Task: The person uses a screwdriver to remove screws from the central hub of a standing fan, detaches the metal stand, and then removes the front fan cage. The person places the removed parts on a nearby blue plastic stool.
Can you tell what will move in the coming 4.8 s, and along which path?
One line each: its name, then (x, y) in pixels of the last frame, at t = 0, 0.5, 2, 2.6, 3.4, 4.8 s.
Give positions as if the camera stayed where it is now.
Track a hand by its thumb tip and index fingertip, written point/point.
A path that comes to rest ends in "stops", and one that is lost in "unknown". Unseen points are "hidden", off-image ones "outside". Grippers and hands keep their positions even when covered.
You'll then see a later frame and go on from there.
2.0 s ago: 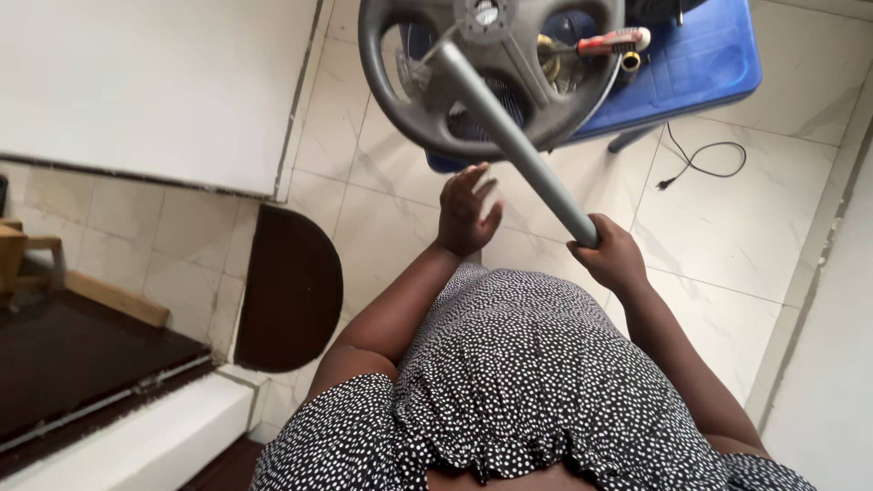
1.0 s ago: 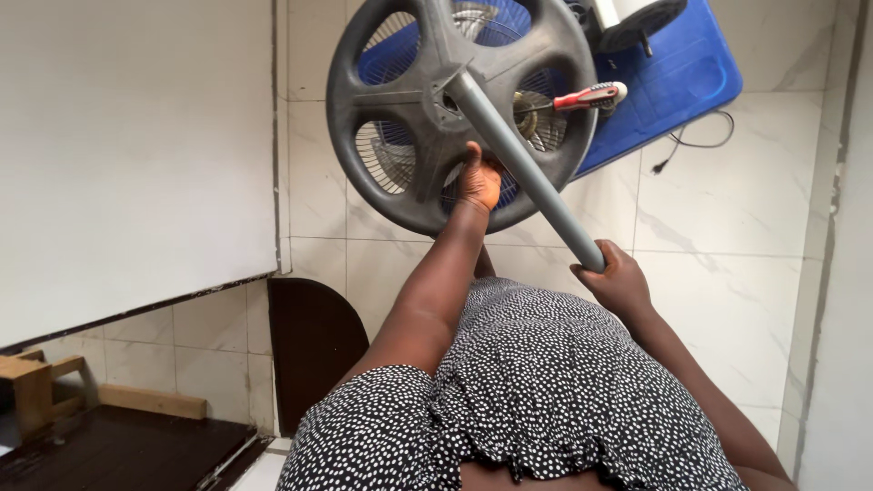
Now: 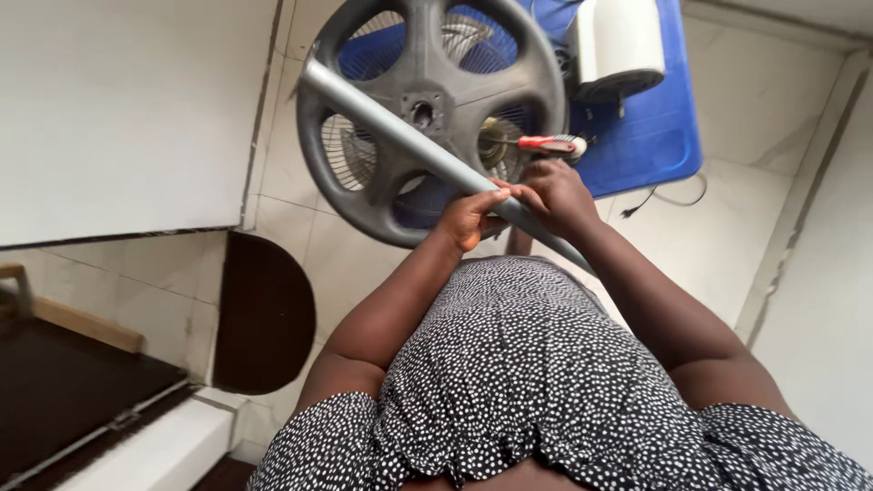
grey metal fan pole: (461, 175) (483, 180) (541, 184) (528, 143) (628, 123) (604, 113)
red and white screwdriver: (539, 143) (524, 142) (641, 156) (655, 142) stops
left hand: (503, 191)/(505, 186) (508, 181)/(510, 177) (555, 185)/(558, 185) (563, 160)/(564, 165) (622, 173)/(593, 142) (604, 205)/(576, 159)
right hand: (517, 191)/(520, 186) (541, 156)/(529, 141) (648, 176)/(657, 149) (589, 239)/(594, 200) (608, 153)/(625, 129) (572, 135)/(627, 89)

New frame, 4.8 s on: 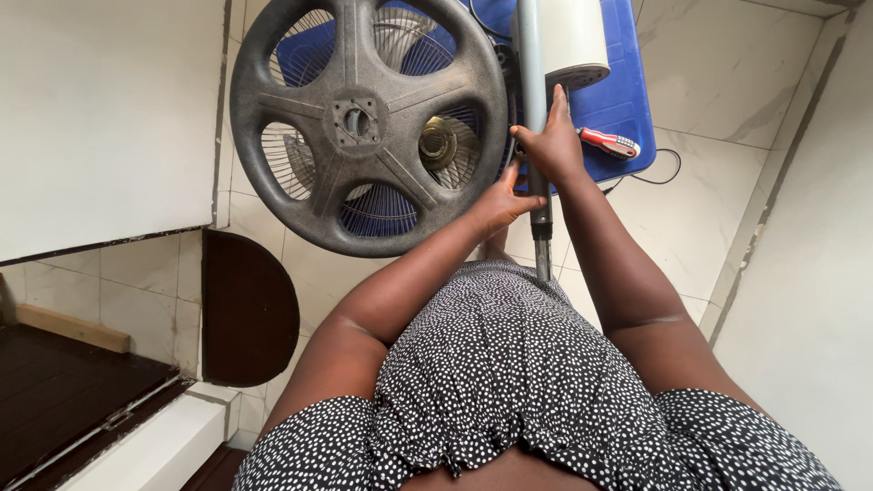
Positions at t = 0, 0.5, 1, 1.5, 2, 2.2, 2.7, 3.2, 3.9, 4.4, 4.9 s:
grey metal fan pole: (535, 112) (527, 91) stops
round dark five-spoke fan base: (356, 121) (356, 121) (356, 121) (370, 106) (364, 107) (360, 107) (331, 108) (325, 113) (304, 62) (342, 61) (348, 80)
left hand: (544, 201)/(520, 154) (513, 189)/(488, 145) (369, 172)/(315, 147) (367, 186)/(327, 153) (365, 186)/(327, 160) (364, 184)/(325, 162) (353, 185)/(306, 171) (351, 196)/(303, 183) (247, 281)/(176, 273) (308, 173)/(246, 155) (317, 192)/(272, 184)
right hand: (513, 130)/(567, 83) (522, 125)/(580, 68) (427, 174)/(453, 106) (424, 196)/(442, 134) (427, 194)/(438, 132) (428, 192)/(436, 129) (416, 188)/(418, 122) (405, 201)/(416, 122) (403, 183)/(409, 84) (411, 147)/(390, 125) (469, 155)/(436, 184)

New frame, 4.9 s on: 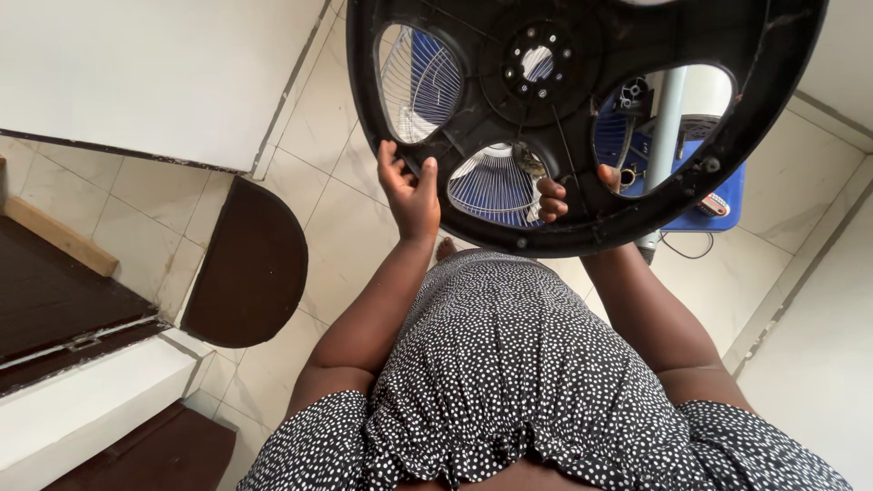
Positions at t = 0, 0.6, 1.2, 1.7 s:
round dark five-spoke fan base: (539, 63) (544, 80) stops
left hand: (434, 163)/(388, 143) (448, 170)/(398, 139) (451, 172)/(406, 139) (451, 172)/(407, 139)

